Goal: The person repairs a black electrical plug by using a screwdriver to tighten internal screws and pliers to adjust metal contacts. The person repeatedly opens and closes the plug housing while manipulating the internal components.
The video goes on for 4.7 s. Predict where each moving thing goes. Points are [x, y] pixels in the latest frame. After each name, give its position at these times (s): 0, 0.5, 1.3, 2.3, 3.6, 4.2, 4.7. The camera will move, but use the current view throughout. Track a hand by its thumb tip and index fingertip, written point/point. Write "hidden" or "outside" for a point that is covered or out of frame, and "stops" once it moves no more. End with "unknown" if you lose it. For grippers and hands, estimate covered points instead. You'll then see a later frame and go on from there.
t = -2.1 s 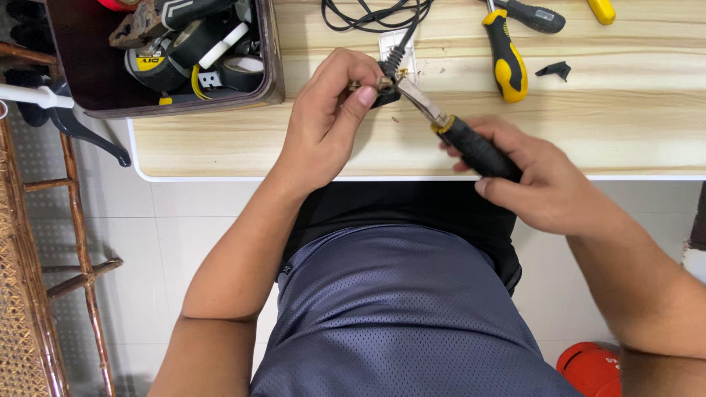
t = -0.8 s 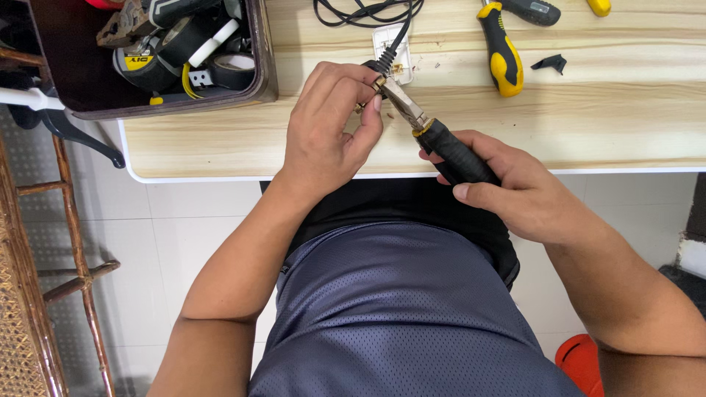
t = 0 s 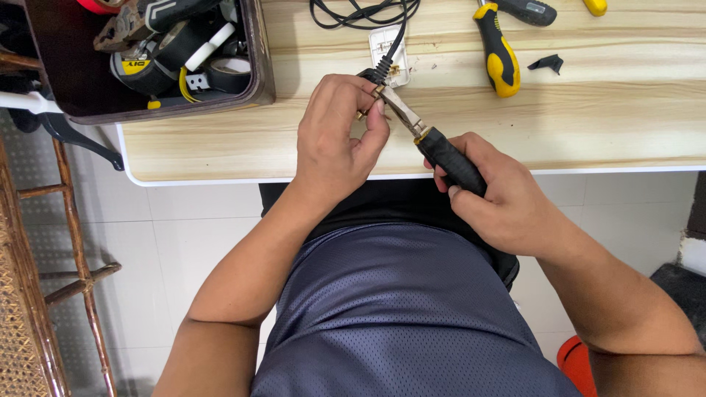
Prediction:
pliers with black and yellow handles: [431, 143] [434, 146] [438, 145] [453, 131] [468, 107] [437, 147] [436, 146]
black electrical plug with cord: [370, 82] [363, 94] [373, 107] [369, 99] [374, 78] stops
left hand: [379, 104]/[369, 105] [370, 107]/[362, 107] [378, 105]/[371, 108] [354, 80]/[359, 91] [385, 105]/[378, 101] stops
right hand: [458, 195]/[436, 164] [459, 192]/[437, 152] [450, 180]/[443, 153] [466, 178]/[459, 143] [456, 196]/[430, 173] [454, 192]/[441, 177] [450, 189]/[445, 176]

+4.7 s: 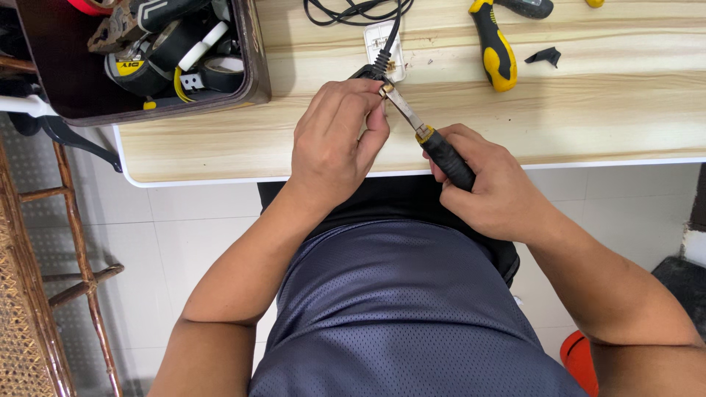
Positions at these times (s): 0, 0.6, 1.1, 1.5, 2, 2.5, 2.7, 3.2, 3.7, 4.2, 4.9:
pliers with black and yellow handles: [432, 143] [429, 144] [446, 131] [463, 104] [468, 88] [467, 92] [469, 89] [464, 92] [461, 93] [463, 86] [463, 92]
black electrical plug with cord: [367, 77] [369, 78] [376, 89] [371, 96] [368, 93] [370, 99] [366, 94] [364, 93] [364, 90] [363, 84] [367, 85]
left hand: [383, 106]/[376, 100] [377, 105]/[370, 101] [361, 85]/[362, 85] [360, 88]/[361, 91] [377, 87]/[364, 87] [395, 103]/[375, 88] [382, 96]/[370, 77] [385, 91]/[372, 61] [375, 83]/[372, 61] [370, 79]/[367, 52] [376, 81]/[373, 58]
right hand: [447, 186]/[442, 173] [445, 192]/[432, 171] [463, 186]/[437, 153] [477, 121]/[470, 105] [498, 87]/[498, 83] [498, 96]/[503, 93] [499, 95]/[505, 92] [492, 106]/[502, 101] [486, 109]/[496, 102] [497, 97]/[501, 91] [490, 108]/[502, 104]

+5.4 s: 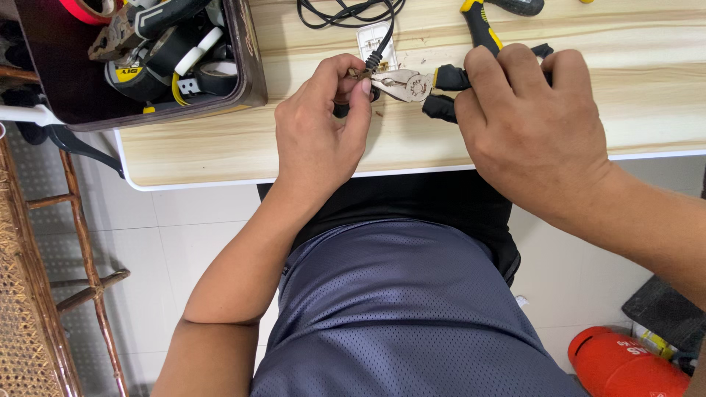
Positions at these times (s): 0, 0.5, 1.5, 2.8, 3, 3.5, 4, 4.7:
pliers with black and yellow handles: [448, 92] [464, 77] [455, 104] [459, 95] [456, 92] [467, 94] stops
black electrical plug with cord: [359, 89] [360, 79] [364, 80] [365, 66] [358, 75] [363, 105] [351, 107] [339, 118]
left hand: [368, 80]/[361, 63] [348, 72]/[349, 44] [327, 64]/[335, 50] [341, 72]/[346, 63] [349, 88]/[341, 69] [357, 115]/[360, 101] [345, 111]/[351, 95] [341, 140]/[325, 111]
right hand: [479, 105]/[485, 95] [492, 91]/[497, 81] [459, 148]/[445, 128] [460, 132]/[461, 118] [443, 122]/[464, 106] [388, 126]/[395, 95] [348, 114]/[343, 97] [353, 124]/[341, 112]

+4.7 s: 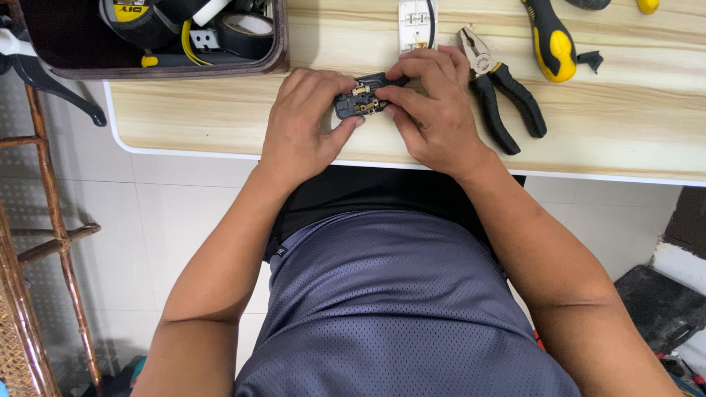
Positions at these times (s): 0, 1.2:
left hand: [361, 121]/[350, 86] [362, 109]/[358, 99]
right hand: [379, 105]/[370, 90] [381, 91]/[373, 94]

